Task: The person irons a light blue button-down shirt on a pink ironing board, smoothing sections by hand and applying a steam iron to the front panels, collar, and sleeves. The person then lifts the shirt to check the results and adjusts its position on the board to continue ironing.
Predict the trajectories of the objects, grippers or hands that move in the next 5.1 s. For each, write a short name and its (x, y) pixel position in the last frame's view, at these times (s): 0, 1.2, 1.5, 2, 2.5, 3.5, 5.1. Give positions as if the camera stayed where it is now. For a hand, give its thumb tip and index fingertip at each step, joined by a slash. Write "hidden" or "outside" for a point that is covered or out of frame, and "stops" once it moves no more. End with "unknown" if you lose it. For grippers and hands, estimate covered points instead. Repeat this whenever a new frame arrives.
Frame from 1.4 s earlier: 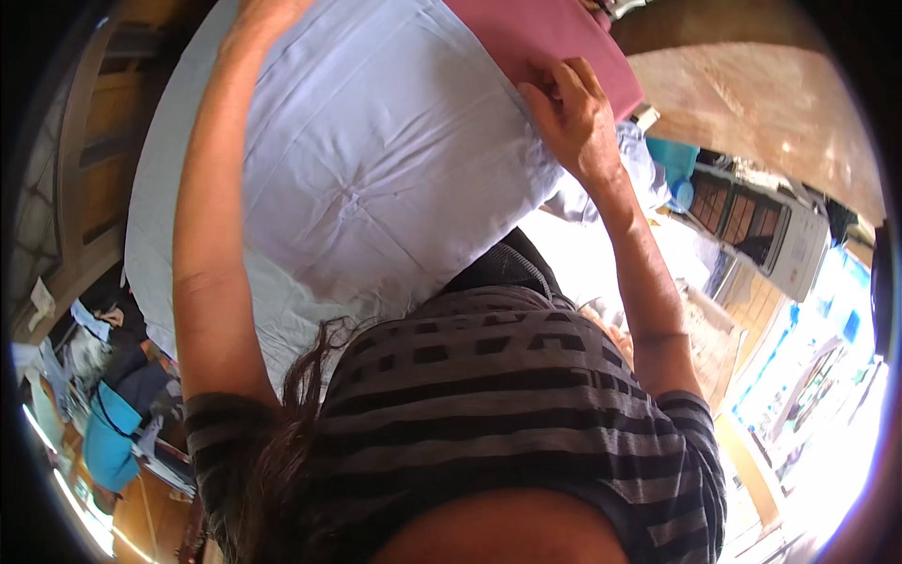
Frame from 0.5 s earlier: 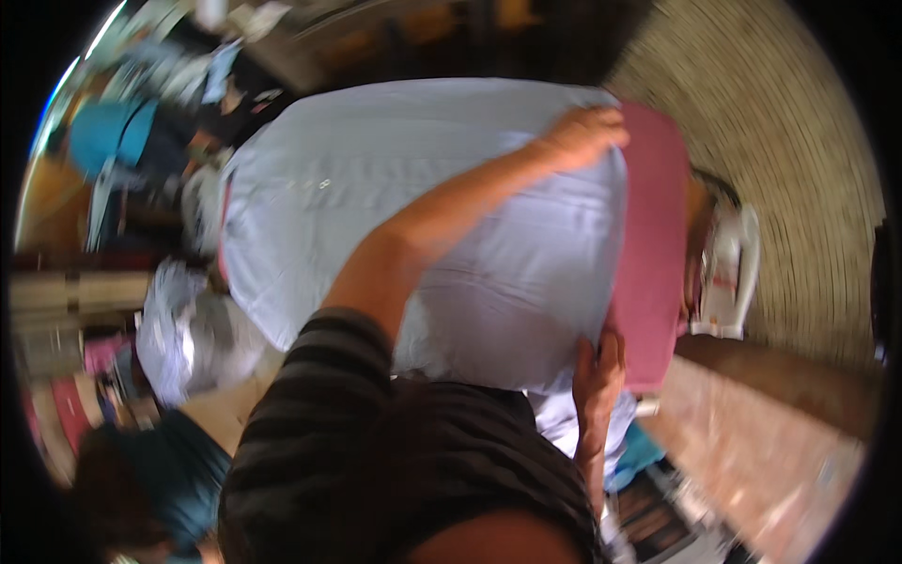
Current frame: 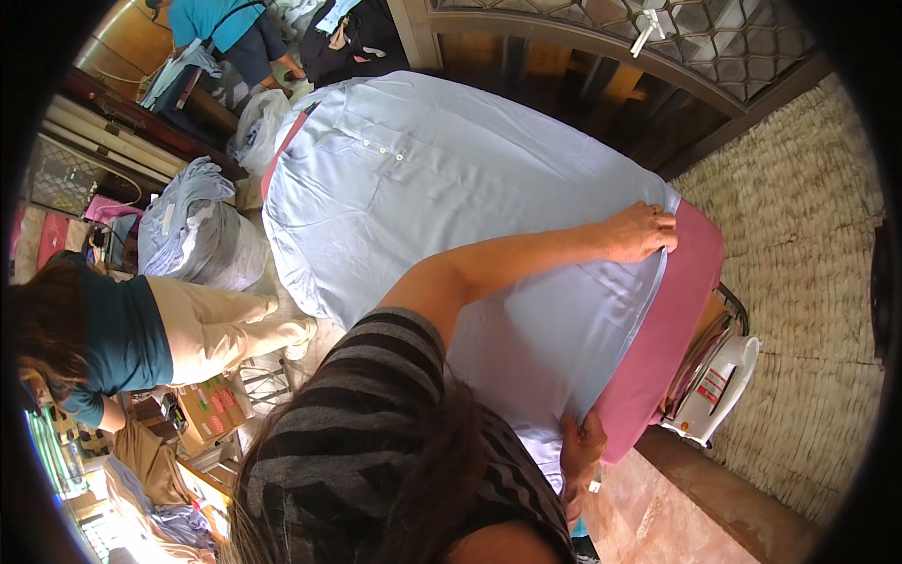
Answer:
light blue button shirt: (472, 233) (482, 243) (490, 247) (484, 242) (475, 251) (489, 246) (492, 249)
dark cardboard hang tags: hidden (331, 95) (337, 91) (306, 121) stops
left hand: (660, 246)/(667, 251) (367, 105)/(369, 92) (361, 106)/(359, 97) (317, 121)/(306, 114) (319, 183)/(306, 183) (359, 207)/(344, 181) (371, 132)/(366, 118)
right hand: (568, 422)/(576, 409) (412, 83)/(410, 79) (398, 79)/(395, 75) (356, 95)/(354, 91) (331, 138)/(329, 127) (467, 223)/(461, 205) (754, 314)/(777, 308)

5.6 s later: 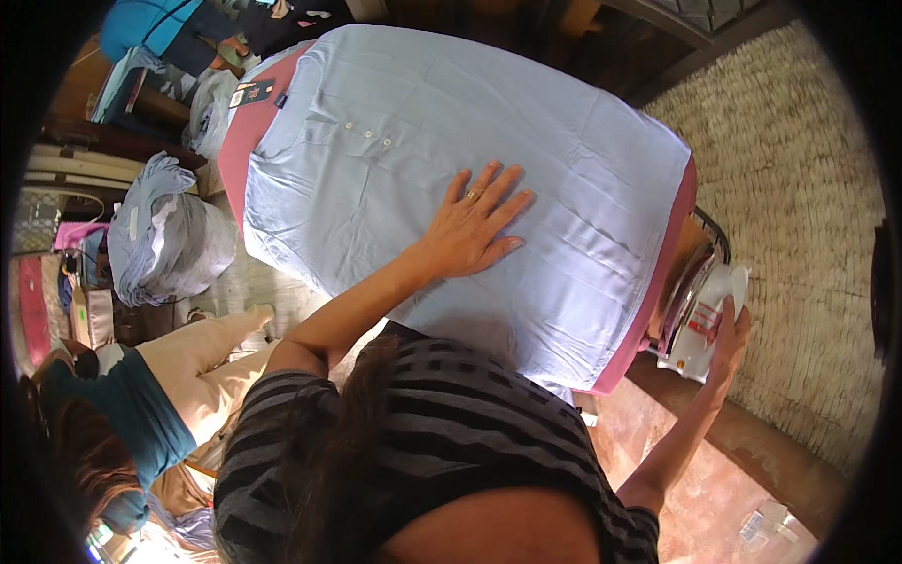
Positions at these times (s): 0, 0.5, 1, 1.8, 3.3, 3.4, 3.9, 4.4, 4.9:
light blue button shirt: (458, 190) (458, 190) (458, 190) (456, 189) (468, 192) (465, 188) (456, 187) (451, 179) (432, 184)
white steam iron: (700, 321) (526, 215) (469, 189) (395, 119) (390, 49) (383, 48) (348, 35) (337, 38) (324, 45)
left hand: (512, 235)/(525, 192) (439, 191)/(404, 141) (352, 123)/(334, 102) (332, 92)/(324, 96) (335, 37)/(325, 38) (332, 40)/(323, 38) (315, 58)/(312, 53) (307, 59)/(306, 56) (307, 117)/(304, 113)
right hand: (731, 301)/(723, 308) (547, 211)/(572, 205) (498, 179)/(528, 182) (418, 111)/(454, 101) (378, 25)/(413, 29) (366, 24)/(401, 26) (333, 14)/(363, 12) (339, 23)/(368, 21) (314, 30)/(341, 25)

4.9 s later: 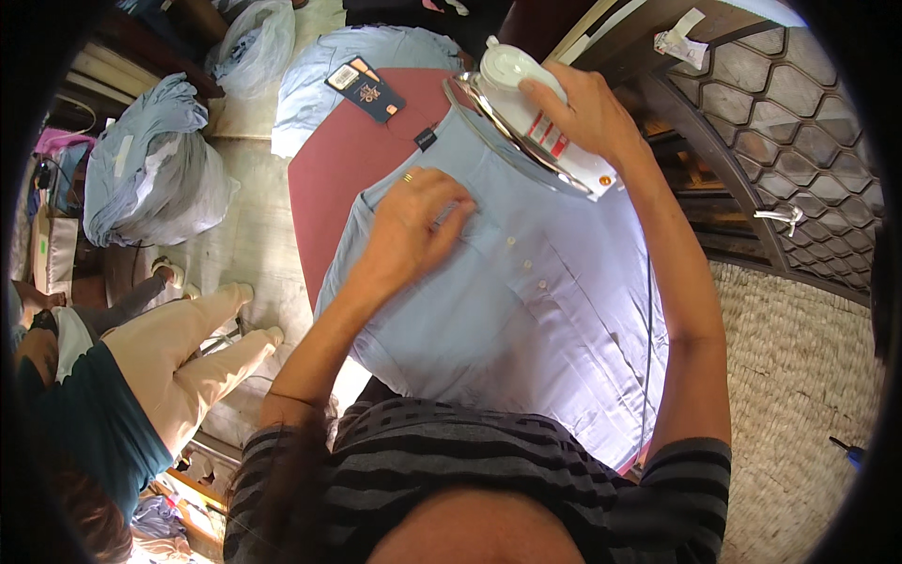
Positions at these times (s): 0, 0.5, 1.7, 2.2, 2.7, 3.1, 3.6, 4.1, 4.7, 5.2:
light blue button shirt: (521, 296) (521, 296) (521, 296) (521, 296) (528, 296) (524, 295) (516, 306) (504, 315) (500, 331) (509, 328)
white steam iron: (533, 124) (544, 146) (551, 196) (543, 200) (543, 194) (556, 195) (527, 198) (470, 211) (405, 231) (442, 320)
left hand: (464, 206)/(461, 197) (465, 232)/(469, 220) (473, 241)/(482, 223) (443, 222)/(430, 203) (452, 204)/(444, 201) (435, 199)/(427, 190) (393, 214)/(395, 202) (354, 210)/(353, 203) (327, 262)/(313, 264) (340, 284)/(327, 289)
right hand: (527, 87)/(545, 92) (539, 107)/(551, 109) (546, 144)/(561, 146) (539, 163)/(555, 156) (547, 163)/(566, 161) (562, 165)/(580, 161) (541, 187)/(554, 169) (476, 199)/(490, 177) (379, 214)/(417, 189) (428, 302)/(463, 288)

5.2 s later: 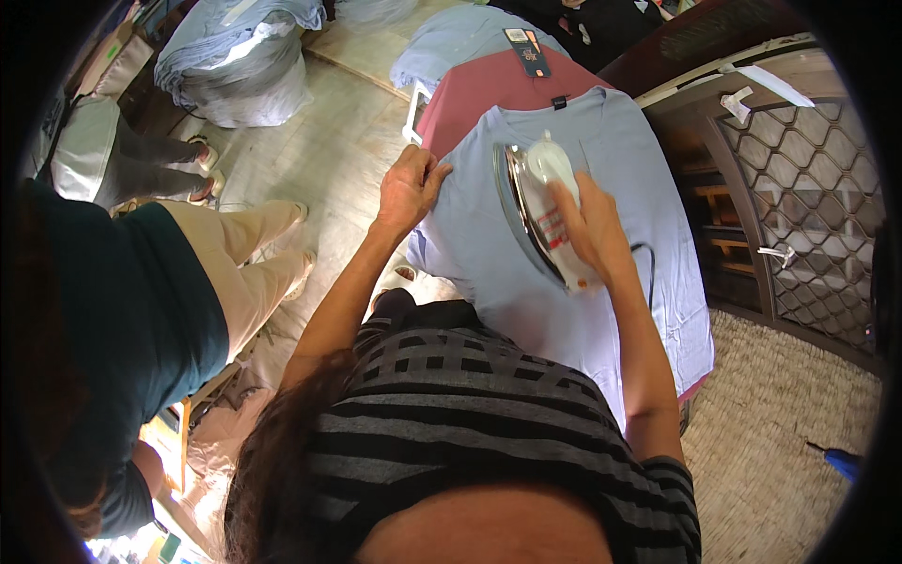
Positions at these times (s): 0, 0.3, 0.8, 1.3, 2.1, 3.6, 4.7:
light blue button shirt: (585, 247) (579, 233) (578, 232) (590, 236) (580, 234) (564, 272) (567, 262)
white steam iron: (547, 211) (516, 229) (526, 239) (543, 207) (520, 185) (491, 152) (496, 184)
left hand: (449, 168)/(432, 169) (435, 160)/(425, 175) (478, 125)/(466, 120) (507, 122)/(496, 114) (498, 109)/(479, 114) (434, 161)/(426, 164) (430, 163)/(426, 168)
right hand: (554, 184)/(567, 197) (526, 208)/(543, 221) (536, 224)/(552, 239) (553, 191)/(564, 210) (534, 164)/(546, 181) (484, 113)/(505, 123) (496, 150)/(516, 160)

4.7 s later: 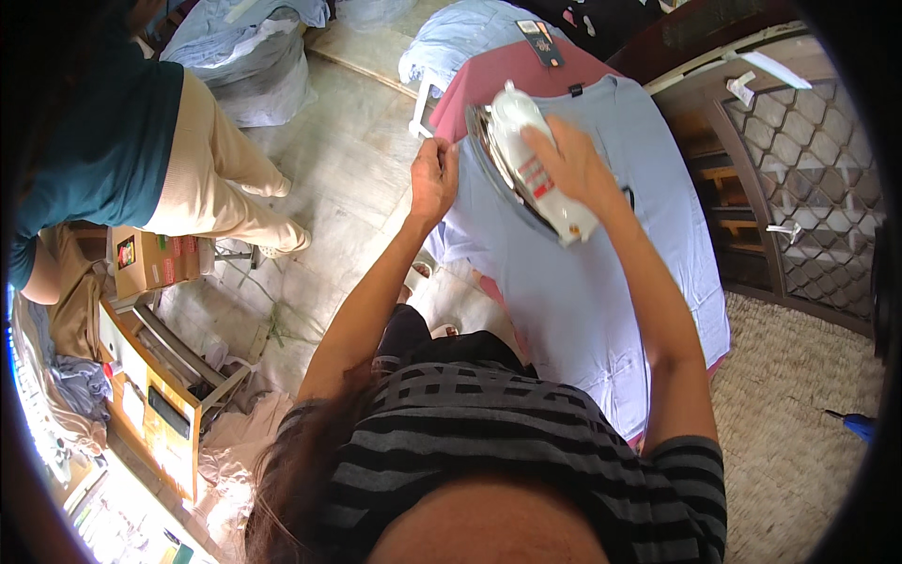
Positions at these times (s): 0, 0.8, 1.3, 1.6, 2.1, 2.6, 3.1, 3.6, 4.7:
white steam iron: (524, 162) (558, 192) (561, 155) (558, 131) (547, 140) (558, 175) (659, 184) (610, 126) (673, 173)
left hand: (453, 145)/(448, 151) (508, 113)/(500, 101) (519, 96)/(510, 94) (501, 120)/(500, 112) (491, 126)/(494, 114) (488, 123)/(491, 115) (537, 147)/(542, 127) (507, 119)/(512, 97) (518, 123)/(519, 102)
right hand: (526, 128)/(542, 139) (569, 181)/(577, 195) (574, 147)/(586, 162) (569, 119)/(581, 137) (561, 131)/(573, 147) (569, 170)/(579, 182) (676, 175)/(679, 185) (622, 116)/(629, 119) (680, 149)/(679, 158)

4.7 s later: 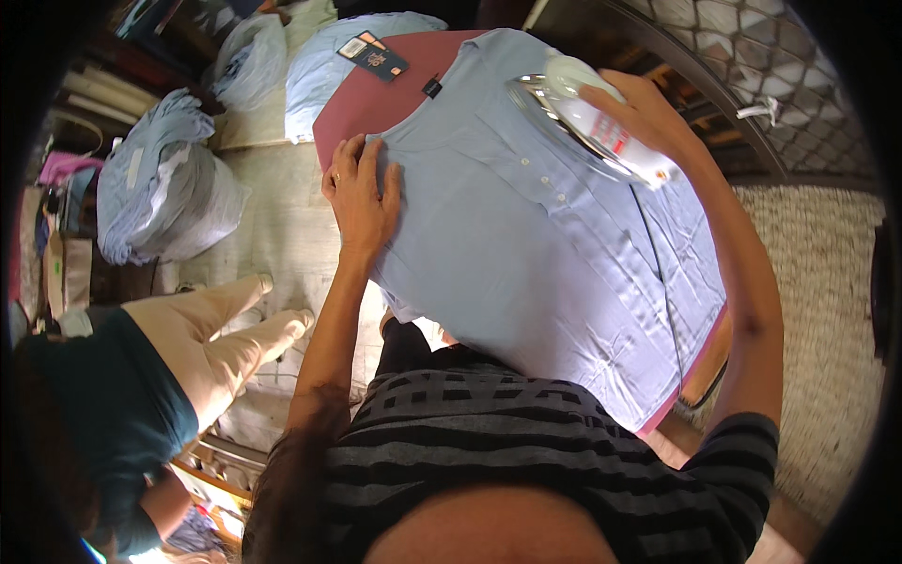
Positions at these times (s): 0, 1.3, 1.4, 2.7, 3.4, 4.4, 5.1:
white steam iron: (592, 124) (507, 244) (507, 243) (499, 234) (493, 243) (503, 105) (466, 116)
left hand: (395, 168)/(384, 145) (474, 131)/(474, 125) (475, 132)/(475, 126) (458, 131)/(475, 120) (459, 133)/(470, 131) (420, 125)/(430, 107) (378, 131)/(370, 131)
right hand: (583, 95)/(594, 98) (522, 233)/(531, 252) (522, 234)/(532, 252) (514, 224)/(525, 239) (504, 237)/(515, 245) (505, 89)/(527, 82) (462, 105)/(480, 96)

